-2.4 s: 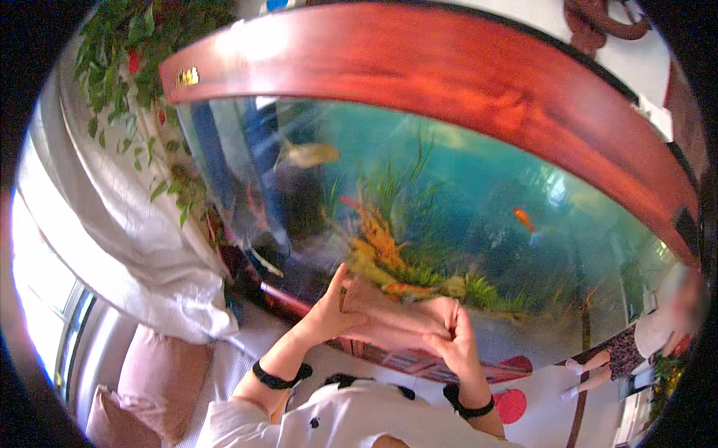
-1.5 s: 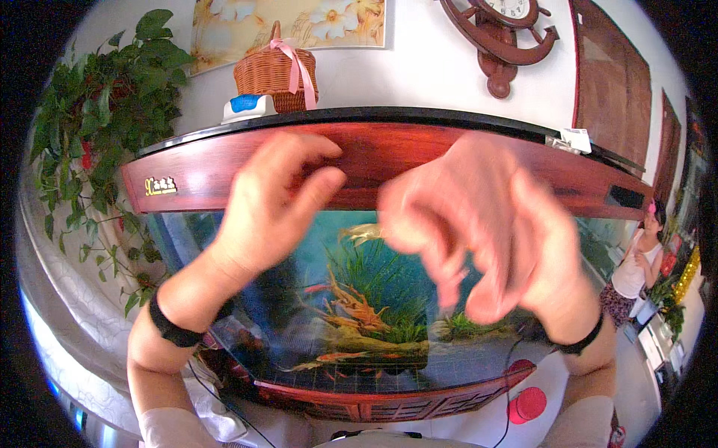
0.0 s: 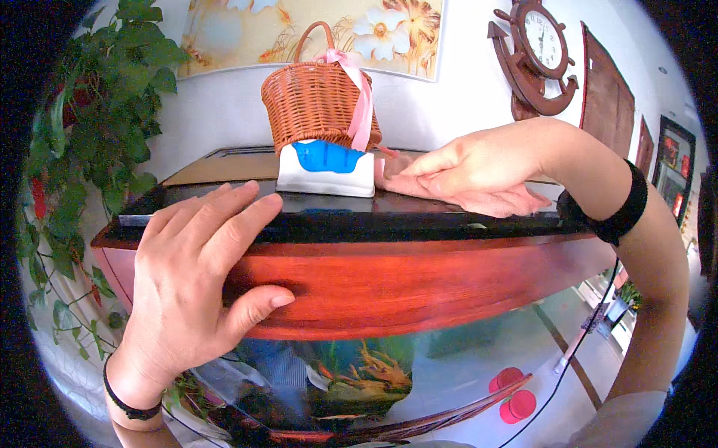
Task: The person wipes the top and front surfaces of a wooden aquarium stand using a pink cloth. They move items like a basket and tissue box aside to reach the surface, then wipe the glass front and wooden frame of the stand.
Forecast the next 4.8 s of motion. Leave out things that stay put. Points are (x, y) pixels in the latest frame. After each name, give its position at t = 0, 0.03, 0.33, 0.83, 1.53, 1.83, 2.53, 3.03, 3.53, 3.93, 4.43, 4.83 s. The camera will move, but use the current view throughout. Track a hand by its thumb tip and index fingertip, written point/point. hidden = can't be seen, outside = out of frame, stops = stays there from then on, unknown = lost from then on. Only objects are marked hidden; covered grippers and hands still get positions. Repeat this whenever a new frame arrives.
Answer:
pink cloth: (466, 193) (465, 192) (519, 194) (504, 192) (504, 192) (504, 192) (507, 196) (259, 238) (196, 220) (492, 308) (525, 308) (610, 290)
wicker basket with pink ribbon: (320, 106) (320, 106) (320, 106) (316, 107) (433, 129) (439, 128) stops
white and blue tissue box: (325, 169) (325, 169) (325, 169) (325, 169) (325, 169) (326, 168) (409, 155) (409, 155) (409, 155) (409, 155) (409, 155) hidden
left hand: (297, 307)/(262, 201) (293, 307)/(258, 202) (238, 207)/(234, 177) (255, 249)/(229, 195) (245, 265)/(214, 195) (248, 269)/(216, 208) (257, 268)/(221, 208) (231, 280)/(254, 245) (226, 264)/(231, 247) (209, 261)/(199, 229) (207, 243)/(202, 208) (383, 290)/(376, 254)
right hand: (430, 188)/(441, 202) (435, 187)/(440, 197) (506, 194)/(501, 199) (319, 96)/(302, 65) (412, 116)/(406, 88) (330, 172)/(312, 134) (511, 192)/(499, 170) (277, 193)/(359, 219) (193, 207)/(226, 208) (517, 229)/(499, 211) (486, 267)/(476, 234) (569, 250)/(567, 237)

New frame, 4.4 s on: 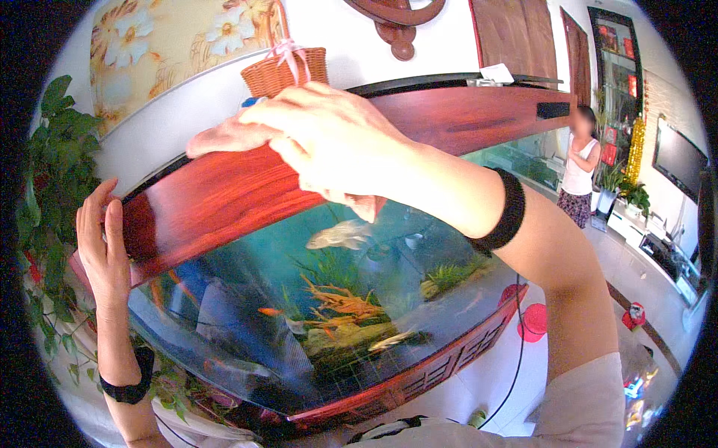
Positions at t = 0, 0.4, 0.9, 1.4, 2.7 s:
pink cloth: (252, 134) (445, 104) (533, 111) (564, 89) (563, 101)
left hand: (110, 200)/(109, 185) (193, 181)/(182, 158) (422, 89)/(406, 69) (415, 100)/(392, 80) (448, 90)/(425, 72)
right hand: (282, 139)/(252, 116) (417, 106)/(394, 91) (493, 105)/(482, 94) (521, 68)/(519, 70) (536, 109)/(539, 88)

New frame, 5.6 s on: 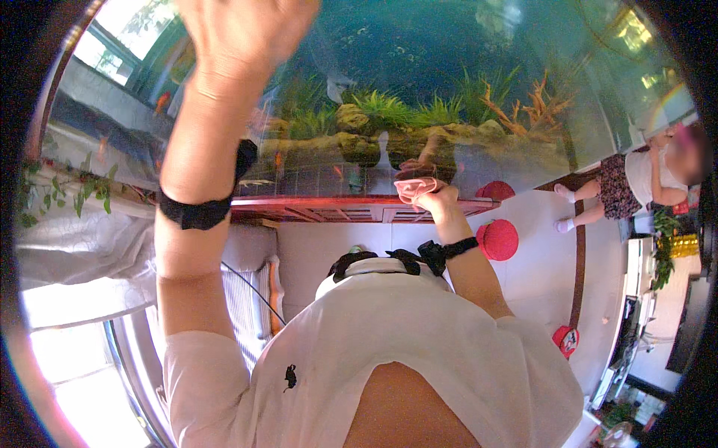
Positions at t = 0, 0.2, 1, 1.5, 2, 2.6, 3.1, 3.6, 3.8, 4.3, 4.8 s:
pink cloth: (416, 189) (409, 176) (341, 215) (220, 150) (383, 205) (310, 193) (211, 206) (215, 211) (230, 211) (306, 209) (428, 206)
right hand: (441, 173)/(413, 171) (434, 158)/(400, 156) (375, 174)/(355, 152) (473, 83)/(467, 66) (466, 98)/(456, 80) (484, 94)/(474, 73) (285, 161)/(277, 160) (283, 160)/(276, 158) (278, 166)/(270, 165) (469, 212)/(460, 207) (558, 239)/(556, 232)

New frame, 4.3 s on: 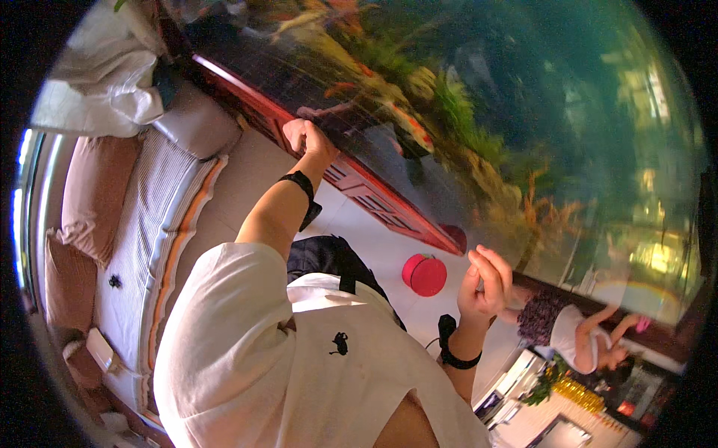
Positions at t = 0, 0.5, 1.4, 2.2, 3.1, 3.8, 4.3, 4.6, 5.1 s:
pink cloth: (298, 134) (403, 213) (347, 176) (414, 230) (475, 270) (547, 283) (624, 265) (617, 240) hidden
left hand: (307, 149)/(326, 150) (413, 202)/(425, 207) (341, 158)/(349, 163) (426, 217)/(431, 214) (473, 258)/(477, 253) (539, 313)/(552, 306) (594, 287)/(615, 281) (578, 261)/(601, 264) (578, 282)/(602, 296)
right hand: (476, 261)/(474, 252) (508, 326)/(511, 320) (566, 275)/(566, 265) (557, 312)/(558, 309) (554, 317)/(555, 317) (532, 294)/(529, 284) (615, 281)/(618, 266) (610, 243)/(634, 221) unknown

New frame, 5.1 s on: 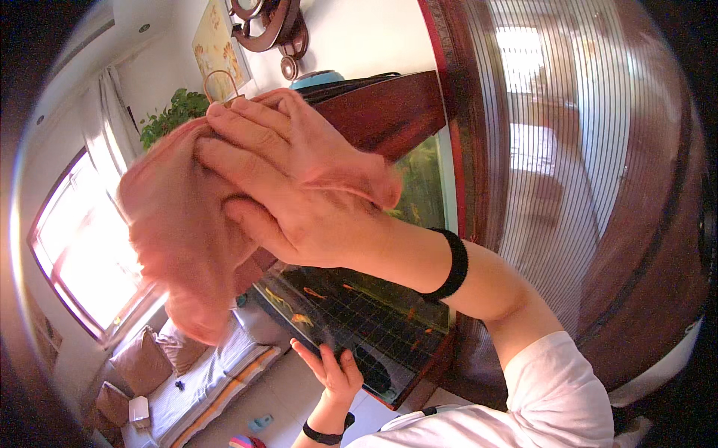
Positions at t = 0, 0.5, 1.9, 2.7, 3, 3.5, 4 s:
pink cloth: (230, 202) (440, 93) (372, 266) (341, 323) (395, 350) (391, 300) (410, 262)
left hand: (343, 354)/(319, 344) (346, 358)/(319, 346) (315, 358)/(282, 328) (315, 369)/(275, 340) (342, 373)/(302, 351) (349, 355)/(286, 349) (350, 351)/(283, 348)
right hand: (239, 200)/(229, 145) (405, 93)/(406, 71) (333, 286)/(340, 251) (318, 351)/(323, 297) (374, 350)/(388, 321) (366, 303)/(379, 282) (383, 267)/(395, 250)

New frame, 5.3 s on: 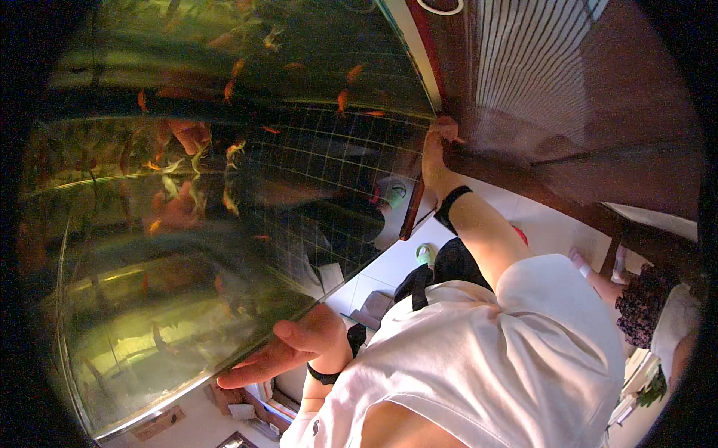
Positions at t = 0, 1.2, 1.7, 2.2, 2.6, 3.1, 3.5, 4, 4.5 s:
pink cloth: (445, 131) (363, 150) (433, 184) (314, 114) (340, 259) (418, 224) (408, 226) (183, 313) (376, 241)
left hand: (273, 326)/(217, 376) (283, 329)/(211, 372) (291, 311)/(223, 358) (301, 387)/(206, 348) (281, 376)/(214, 299) (313, 379)/(212, 339) (307, 372)/(237, 332) (301, 351)/(249, 317) (281, 344)/(244, 315)
right hand: (455, 137)/(459, 129) (331, 170)/(336, 134) (439, 158)/(428, 146) (310, 141)/(260, 98) (325, 286)/(305, 265) (401, 234)/(407, 238) (407, 231)/(400, 234) (160, 313)/(119, 300) (379, 261)/(352, 261)

